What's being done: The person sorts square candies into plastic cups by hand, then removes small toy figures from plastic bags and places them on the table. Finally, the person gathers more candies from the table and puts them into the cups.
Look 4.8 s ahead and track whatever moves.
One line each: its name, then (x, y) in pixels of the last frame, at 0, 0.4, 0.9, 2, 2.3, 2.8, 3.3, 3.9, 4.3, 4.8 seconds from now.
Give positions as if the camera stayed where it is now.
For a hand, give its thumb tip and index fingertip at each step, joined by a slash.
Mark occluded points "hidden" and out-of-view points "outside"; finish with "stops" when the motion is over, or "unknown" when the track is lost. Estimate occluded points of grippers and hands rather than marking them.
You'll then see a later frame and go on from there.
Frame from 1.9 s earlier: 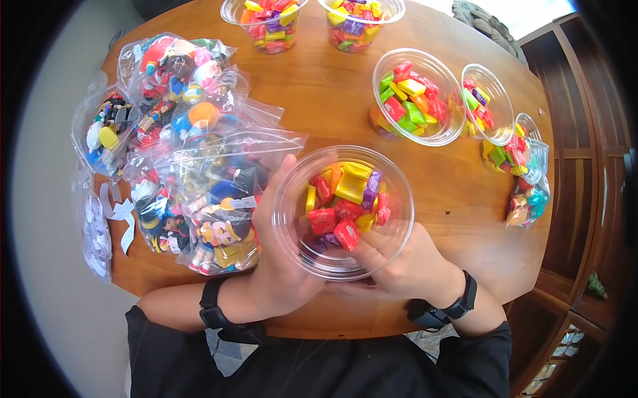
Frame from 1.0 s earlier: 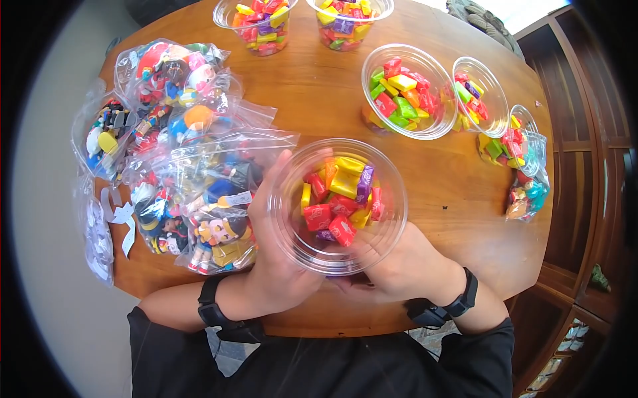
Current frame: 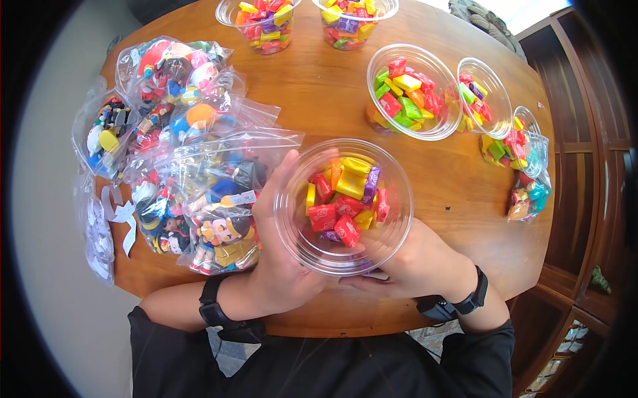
clear plastic cup: (343, 207) (344, 207) (343, 206) (321, 244) (324, 240) (332, 242) (343, 242) (374, 249) (381, 250) (382, 251)
left hand: (363, 254)/(292, 149) (365, 254)/(292, 149) (360, 247)/(295, 149) (341, 263)/(288, 186) (341, 270)/(284, 176) (345, 289)/(283, 194) (356, 281)/(289, 185) (377, 284)/(366, 202) (373, 283)/(358, 200) (372, 280)/(359, 205)
right hand: (350, 278)/(340, 242) (354, 277)/(346, 242) (361, 236)/(375, 216) (357, 229)/(358, 206) (362, 227)/(373, 215) (352, 242)/(340, 232) (364, 231)/(358, 216) (392, 314)/(399, 247) (444, 254)/(444, 167) (400, 242)/(385, 171)

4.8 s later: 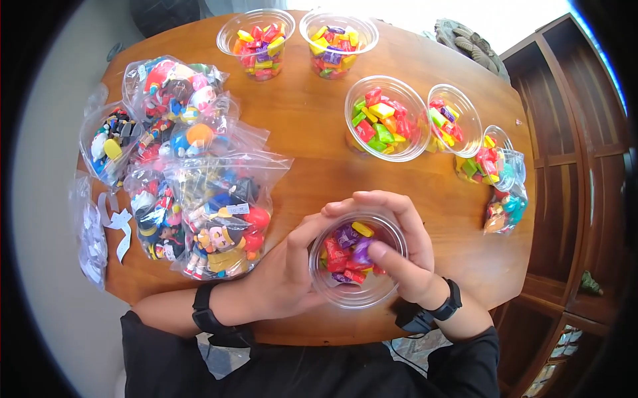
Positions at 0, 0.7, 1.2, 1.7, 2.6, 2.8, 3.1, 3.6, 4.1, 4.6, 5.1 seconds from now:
left hand: (351, 288)/(336, 218) (347, 294)/(345, 220) (351, 294)/(349, 221) (345, 296)/(346, 221) stops
right hand: (372, 250)/(358, 189) (373, 261)/(346, 211) (382, 241)/(345, 210) (370, 266)/(347, 217) (371, 251)/(348, 213) (363, 254)/(349, 214) (363, 265)/(351, 217) (370, 254)/(346, 215) (372, 247)/(344, 214) (363, 258)/(345, 215) (353, 260)/(347, 216)

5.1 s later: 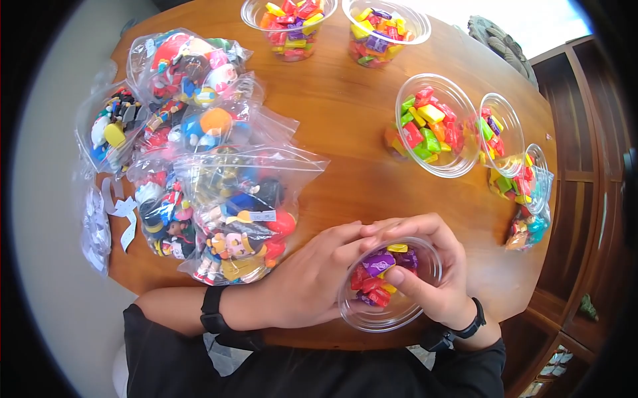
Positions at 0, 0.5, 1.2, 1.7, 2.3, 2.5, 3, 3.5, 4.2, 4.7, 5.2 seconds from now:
clear plastic cup: (387, 281) (388, 291) (390, 298) (388, 280) (386, 270) (393, 260) (375, 245) (380, 254) (382, 240) (396, 243) (379, 249)
left hand: (369, 307)/(378, 236) (367, 310)/(380, 248) (367, 315)/(384, 257) (370, 301)/(381, 234) (371, 296)/(376, 221) (378, 305)/(366, 203) (373, 303)/(349, 182) (368, 291)/(341, 185) (369, 290)/(348, 197) (361, 274)/(359, 200) (362, 282)/(389, 279)
right hand: (385, 281)/(385, 234) (389, 276)/(394, 244) (393, 274)/(400, 255) (416, 305)/(390, 220) (360, 309)/(370, 215) (367, 273)/(392, 204) (367, 262)/(411, 215) (369, 266)/(428, 240) (367, 279)/(448, 237) (372, 289)/(473, 235) (368, 266)/(414, 209)

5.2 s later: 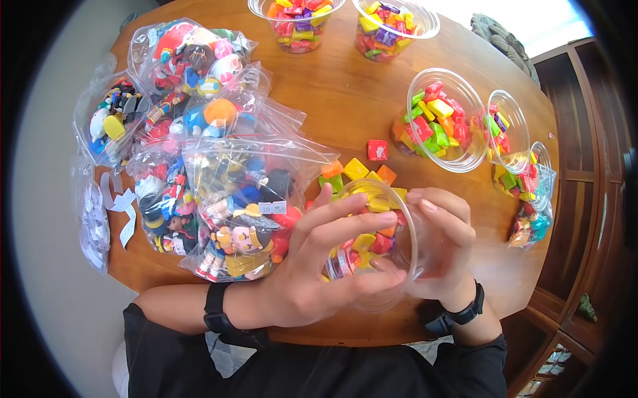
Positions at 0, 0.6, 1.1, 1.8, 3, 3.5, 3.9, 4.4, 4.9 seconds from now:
clear plastic cup: (389, 245) (440, 207) (463, 256) (461, 247) (472, 214) stops
green square candy: hidden hidden (370, 227) (362, 238) (379, 303) (400, 302) (392, 302) (389, 313) (504, 262)
yellow square candy: hidden hidden (363, 246) (358, 257) hidden (376, 317) (380, 318) (380, 325) (487, 272)
red square candy: hidden hidden hidden hidden hidden hidden hidden (380, 318) (495, 266)
left hand: (369, 278)/(398, 275) (364, 261)/(372, 214) (366, 261)/(375, 213) (356, 256)/(365, 227) (367, 293)/(393, 289) (373, 305)/(392, 302) (367, 318)/(391, 311) (366, 319)/(391, 316) (374, 297)/(389, 279)
right hand: (375, 261)/(425, 204) (400, 239)/(469, 188) (414, 259)/(478, 206) (417, 263)/(460, 209) (388, 326)/(410, 310) (404, 308)/(409, 305) (395, 310)/(401, 297) (388, 316)/(398, 299) (466, 276)/(498, 261)

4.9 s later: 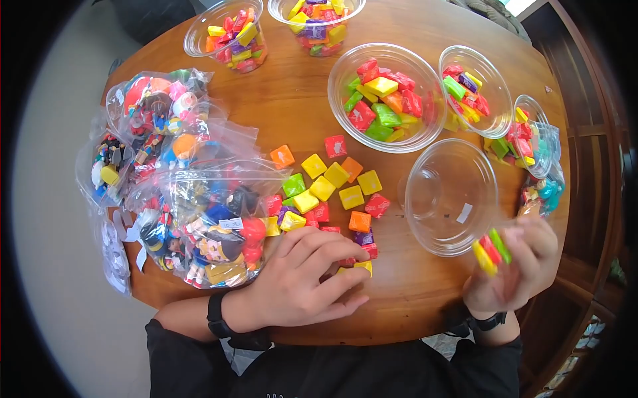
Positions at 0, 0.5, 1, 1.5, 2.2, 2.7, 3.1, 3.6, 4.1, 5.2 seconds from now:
green square candy: (500, 246) (429, 196) stops
yellow square candy: (483, 259) (411, 187) stops
red square candy: (490, 251) (437, 184) stops
red square candy: (344, 254) (344, 254) (365, 255) (371, 261) (376, 270) (365, 276) (365, 268) (361, 271) (366, 266) (372, 277)
orange square candy: (360, 222) (360, 222) (360, 222) (360, 222) (360, 222) (360, 222) (360, 222) (360, 222) (362, 216) (358, 261)
left hand: (359, 296)/(365, 277) (353, 281)/(372, 253) (350, 280)/(363, 249) (350, 283)/(351, 259) (351, 280)/(353, 259) unknown
right hand: (452, 268)/(485, 247) (459, 260)/(481, 224) (374, 288)/(366, 262) (372, 284)/(368, 254) (376, 278)/(372, 258) (375, 284)/(377, 280) (374, 282)/(374, 275) (371, 286)/(366, 269) (375, 278)/(370, 265) (377, 283)/(375, 274)

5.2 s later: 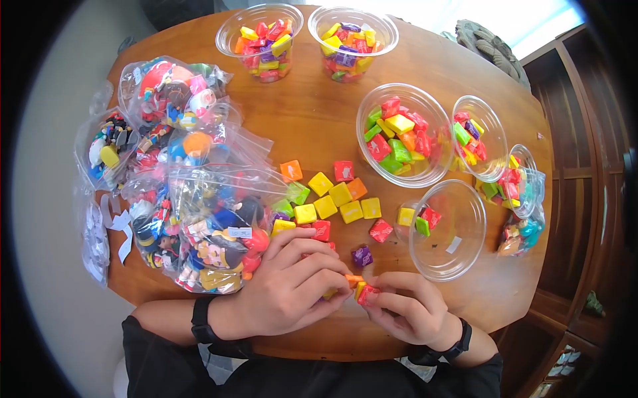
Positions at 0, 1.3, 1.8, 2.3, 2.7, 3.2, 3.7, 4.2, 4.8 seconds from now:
red square candy: (368, 296) (361, 285) (356, 289) (356, 289) (356, 289) (356, 289) (356, 289) (356, 289) hidden
purple square candy: (362, 257) (362, 257) (360, 259) (365, 274) (368, 287) (359, 293) stops
red square candy: (381, 231) (381, 231) (381, 231) (381, 231) (381, 231) (381, 231) (381, 231) (381, 248) (380, 269)
left hand: (342, 294)/(343, 285) (344, 295)/(355, 269) (342, 292)/(349, 273) (342, 292)/(347, 273) (341, 292)/(347, 274) (341, 293)/(348, 274) (340, 294)/(347, 278) (340, 296)/(345, 277) (348, 302)/(357, 278)
right hand: (368, 302)/(370, 293) (362, 296)/(365, 283) (386, 275)/(368, 255) (376, 280)/(361, 259) (372, 296)/(370, 281) (361, 305)/(356, 286) (387, 270)/(375, 233) (383, 276)/(375, 247) (379, 283)/(388, 264)

